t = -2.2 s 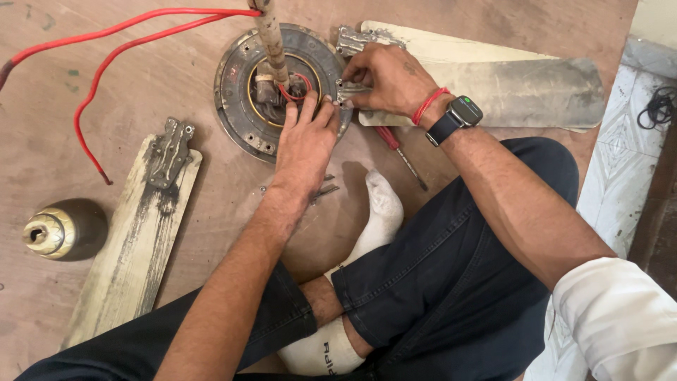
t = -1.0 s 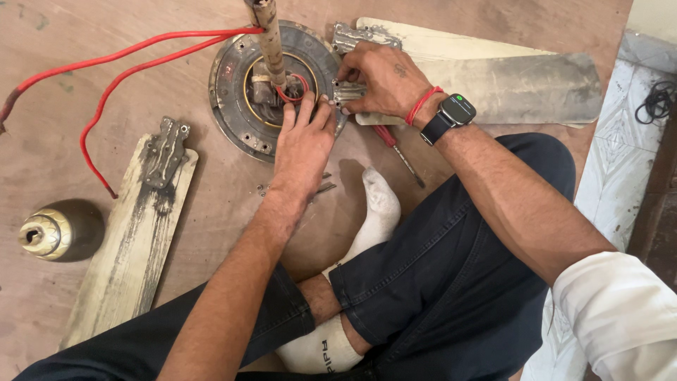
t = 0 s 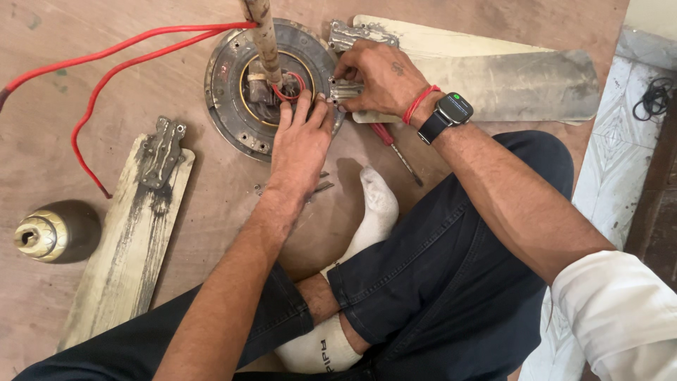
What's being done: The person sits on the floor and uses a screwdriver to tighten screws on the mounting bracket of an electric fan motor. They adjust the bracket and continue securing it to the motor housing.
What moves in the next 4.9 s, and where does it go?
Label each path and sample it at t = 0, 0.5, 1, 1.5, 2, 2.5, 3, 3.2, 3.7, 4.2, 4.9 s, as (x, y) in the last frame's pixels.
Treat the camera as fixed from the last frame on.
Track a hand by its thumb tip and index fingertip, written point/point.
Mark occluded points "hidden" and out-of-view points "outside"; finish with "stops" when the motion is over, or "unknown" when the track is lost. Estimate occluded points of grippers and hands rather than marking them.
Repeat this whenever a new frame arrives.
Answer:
right hand: (345, 106)/(341, 75) (345, 77)/(339, 67) (339, 81)/(335, 72) (340, 83)/(334, 71) (338, 86)/(334, 75) (341, 86)/(335, 74) (334, 85)/(332, 72) (334, 86)/(330, 73) (340, 84)/(336, 73) (335, 84)/(340, 75) (335, 84)/(332, 75)

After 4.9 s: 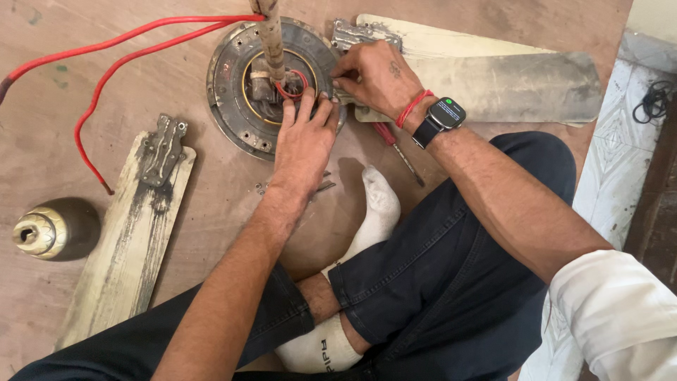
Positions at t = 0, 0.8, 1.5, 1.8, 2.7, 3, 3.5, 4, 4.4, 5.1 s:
right hand: (338, 82)/(335, 73) (337, 83)/(336, 71) (343, 83)/(342, 72) (341, 84)/(339, 72) (338, 83)/(338, 73) (337, 81)/(340, 73) (341, 83)/(337, 72) (345, 86)/(335, 76) (347, 90)/(336, 80) (353, 62)/(353, 56)

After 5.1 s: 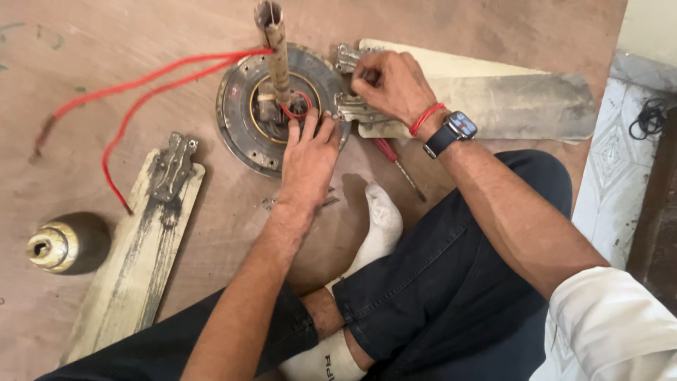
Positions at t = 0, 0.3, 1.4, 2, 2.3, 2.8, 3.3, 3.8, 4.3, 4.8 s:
right hand: (359, 85)/(359, 80) (353, 115)/(356, 92) (352, 127)/(355, 100) (352, 129)/(357, 103) (353, 129)/(356, 103) (353, 128)/(355, 102) (353, 130)/(356, 102) (352, 130)/(354, 103) (353, 129)/(354, 103) (349, 115)/(342, 104)

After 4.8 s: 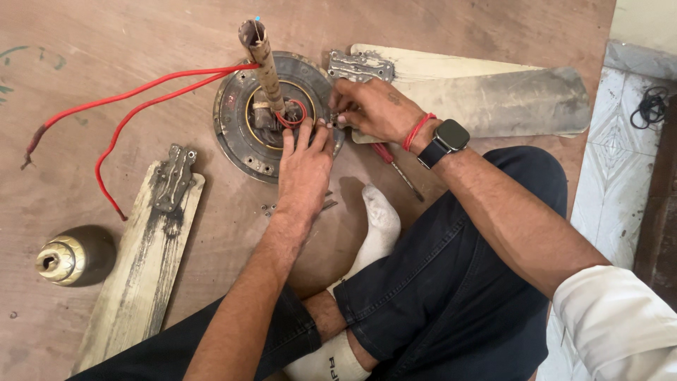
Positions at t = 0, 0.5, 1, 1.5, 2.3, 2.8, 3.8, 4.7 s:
red-handled screwdriver: (395, 165) (395, 165) (395, 165) (395, 165) (395, 165) (416, 191) (362, 82) (348, 93)
right hand: (342, 116)/(335, 105) (344, 125)/(335, 116) (343, 126)/(333, 119) (344, 125)/(335, 116) (337, 126)/(340, 118) (378, 159)/(381, 142) (366, 93)/(374, 41) (351, 99)/(356, 47)

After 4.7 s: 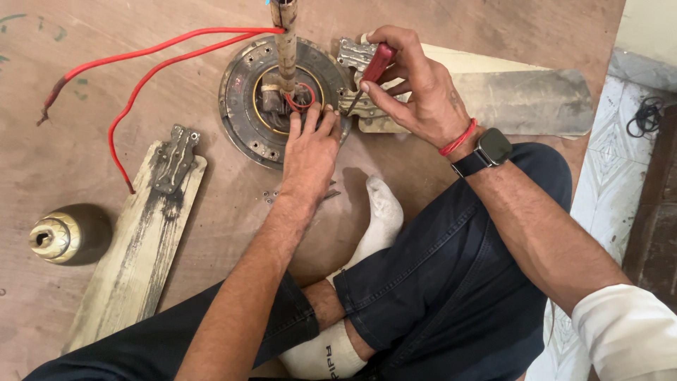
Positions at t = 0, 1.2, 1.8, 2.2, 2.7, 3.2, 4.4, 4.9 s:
red-handled screwdriver: (367, 80) (378, 70) (377, 70) (374, 71) (370, 78) (364, 86) stops
right hand: (366, 88)/(377, 34) (372, 72)/(400, 22) (368, 74)/(393, 24) (367, 76)/(390, 22) (378, 79)/(390, 24) (360, 92)/(378, 59) (363, 90)/(381, 65) (369, 83)/(382, 66)

